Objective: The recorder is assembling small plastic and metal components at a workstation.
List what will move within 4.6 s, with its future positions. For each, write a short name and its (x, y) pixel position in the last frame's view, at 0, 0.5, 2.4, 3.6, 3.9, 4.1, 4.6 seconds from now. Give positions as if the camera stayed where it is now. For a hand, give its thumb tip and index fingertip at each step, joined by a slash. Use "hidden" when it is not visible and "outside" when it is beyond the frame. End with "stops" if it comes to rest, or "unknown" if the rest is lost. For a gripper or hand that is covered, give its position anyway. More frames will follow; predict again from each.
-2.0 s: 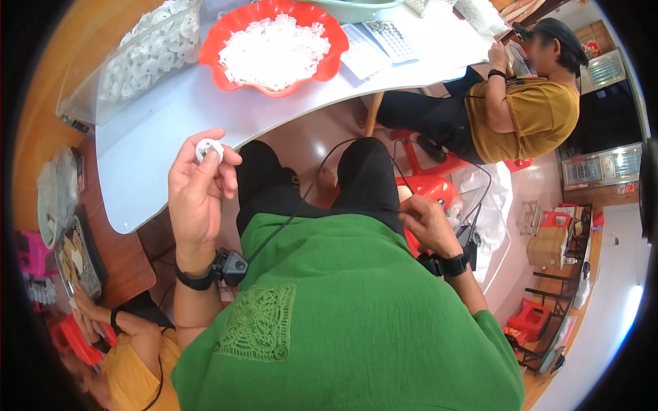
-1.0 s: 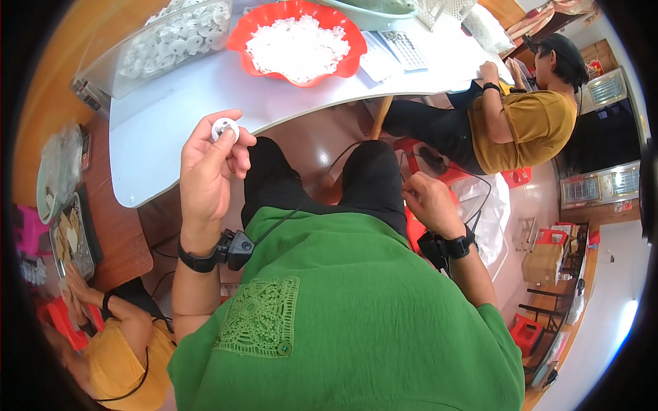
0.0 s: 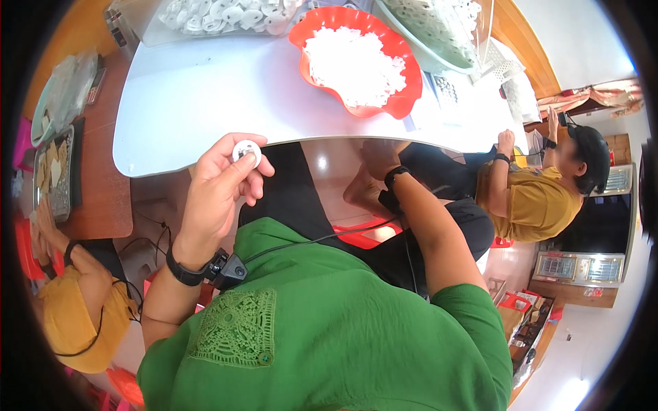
round white plastic housing: (247, 153) (245, 175) (281, 182) (365, 64) (425, 64) (394, 42) (271, 55)
black cable: (344, 233) (335, 228) (331, 213) (364, 188) (405, 194) (401, 211) (317, 241)
left hand: (252, 150)/(264, 141) (253, 174)/(264, 164) (287, 183)/(297, 172) (381, 73)/(397, 59) (436, 74)/(447, 65) (407, 50)/(418, 40) (279, 55)/(292, 44)
right hand: (370, 158)/(371, 154) (367, 146)/(368, 145) (393, 136)/(400, 138) (427, 167)/(424, 166) (488, 173)/(486, 169) (504, 191)/(503, 187) (388, 233)/(386, 228)

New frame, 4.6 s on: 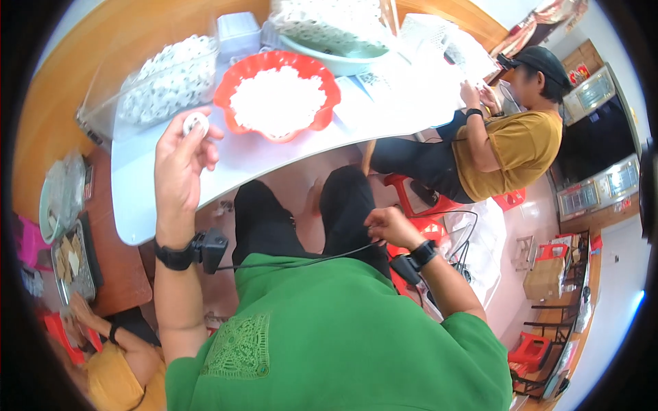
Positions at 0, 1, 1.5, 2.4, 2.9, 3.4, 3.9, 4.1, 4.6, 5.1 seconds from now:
round white plastic housing: (195, 125) (189, 150) (193, 144) (189, 147) (192, 146) (189, 150) (199, 155) (200, 158) (211, 164) (206, 170)
black cable: (314, 261) (308, 252) (297, 241) (308, 231) (317, 217) stops
left hand: (199, 123)/(208, 110) (195, 148)/(198, 139) (198, 145)/(200, 135) (196, 144)/(196, 136) (196, 147)/(198, 137) (194, 148)/(196, 139) (204, 153)/(205, 144) (206, 154)/(208, 146) (214, 163)/(216, 153) (212, 169)/(211, 157)
right hand: (371, 232)/(368, 228) (348, 214)/(348, 213) (352, 215)/(352, 213) (379, 210)/(379, 208) (418, 177)/(418, 176) (434, 135)/(433, 136) (427, 107)/(430, 104) (425, 107)/(430, 105) (428, 111)/(431, 111) (428, 114)/(430, 115)

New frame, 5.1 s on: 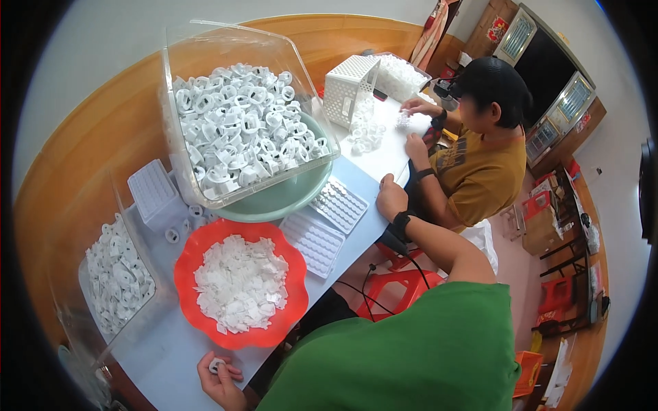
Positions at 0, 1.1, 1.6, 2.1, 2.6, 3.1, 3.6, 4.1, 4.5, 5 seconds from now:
round white plastic housing: (217, 366) (209, 361) (206, 355) (207, 355) (211, 348) (213, 344) (211, 344) (214, 344) stops
left hand: (221, 363)/(212, 351) (212, 358)/(204, 345) (210, 353)/(203, 342) (211, 354)/(204, 342) (216, 348)/(211, 337) (217, 345)/(212, 335) (216, 345)/(213, 335) (220, 344)/(216, 333) stops
right hand: (384, 187)/(386, 185) (380, 180)/(384, 175) (378, 180)/(383, 174) (379, 178)/(383, 171) (422, 183)/(422, 177) (323, 227)/(321, 226) (328, 303)/(326, 298) (306, 278)/(307, 275) (302, 269)/(303, 267) (305, 261)/(304, 255)

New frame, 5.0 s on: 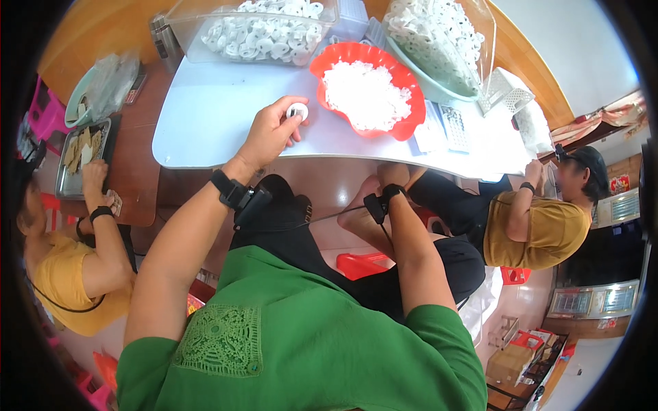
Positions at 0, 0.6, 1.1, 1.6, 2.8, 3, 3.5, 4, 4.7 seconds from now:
round white plastic housing: (297, 112) (295, 108) (293, 78) outside (346, 219) (353, 221) (365, 231) (365, 243) (361, 195)
black cable: (329, 216) (307, 217) (294, 208) (317, 191) hidden hidden hidden hidden hidden
small silver button battery: hidden hidden hidden hidden (377, 222) (376, 223) (372, 234) (368, 246) hidden
left hand: (297, 119)/(306, 105) (298, 113)/(305, 100) (297, 82)/(310, 64) outside (341, 224)/(354, 217) (348, 227)/(359, 218) (360, 240)/(371, 228) (360, 254)/(373, 239) (357, 200)/(365, 192)
right hand: (383, 162)/(385, 160) (320, 186)/(319, 190) (325, 181)/(327, 182) (397, 180)/(401, 183) (383, 221)/(374, 219) (383, 223)/(376, 218) (378, 238)/(387, 236) (376, 248)/(382, 248) (445, 154)/(444, 153)

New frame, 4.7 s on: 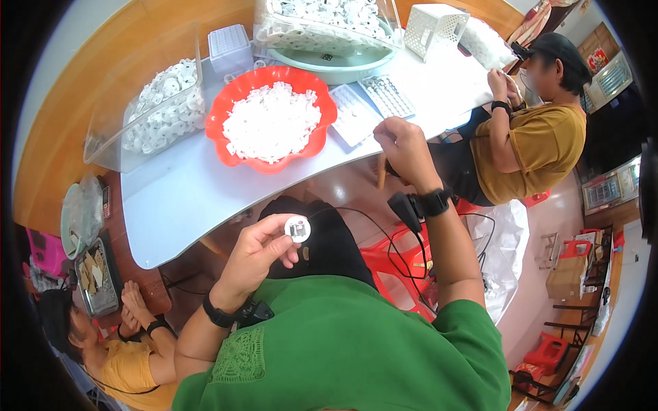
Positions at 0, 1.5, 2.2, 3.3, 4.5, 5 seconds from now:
round white plastic housing: (297, 228) (318, 251) (322, 270) (313, 258) (321, 267) (291, 228)
small silver button battery: hidden (323, 251) (325, 271) hidden hidden hidden
left hand: (292, 237)/(302, 222) (313, 263)/(321, 242) (317, 279)/(326, 261) (309, 268)/(315, 245) (325, 277)/(334, 255) (285, 236)/(295, 216)
right hand: (381, 135)/(380, 134) (339, 257)/(332, 247) (340, 275)/(347, 273) (331, 260)/(331, 245) (338, 271)/(334, 267) (320, 203)/(322, 198)

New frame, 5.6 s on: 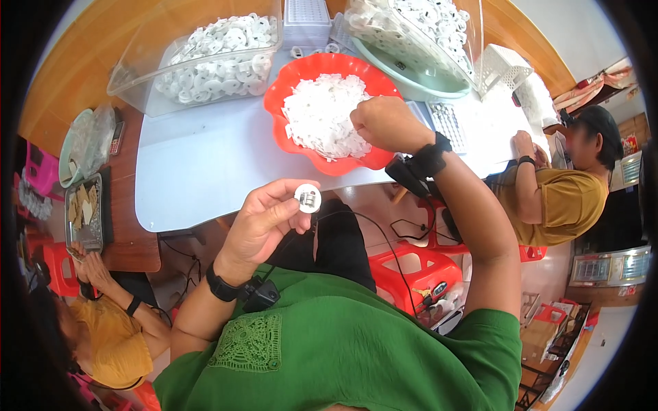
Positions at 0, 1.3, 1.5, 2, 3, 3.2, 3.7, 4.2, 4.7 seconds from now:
round white plastic housing: (307, 198) (319, 250) (326, 259) (333, 272) (332, 275) (332, 275) (333, 271) (327, 268) (327, 258)
small white plastic cover: hidden (368, 240) (370, 258) (366, 264) (336, 278) (335, 278) (335, 273) (327, 266) (327, 258)
left hand: (294, 199)/(312, 185) (306, 254)/(329, 236) (310, 264)/(334, 243) (321, 280)/(341, 254) (323, 290)/(338, 256) (322, 288)/(338, 256) (325, 283)/(338, 251) (321, 270)/(335, 250) (319, 257)/(333, 241)
right hand: (367, 128)/(367, 127) (375, 254)/(370, 236) (378, 268)/(373, 249) (374, 268)/(370, 254) (344, 277)/(347, 273) (342, 276)/(345, 272) (343, 269)/(348, 261) (333, 269)/(342, 269) (336, 257)/(340, 256)

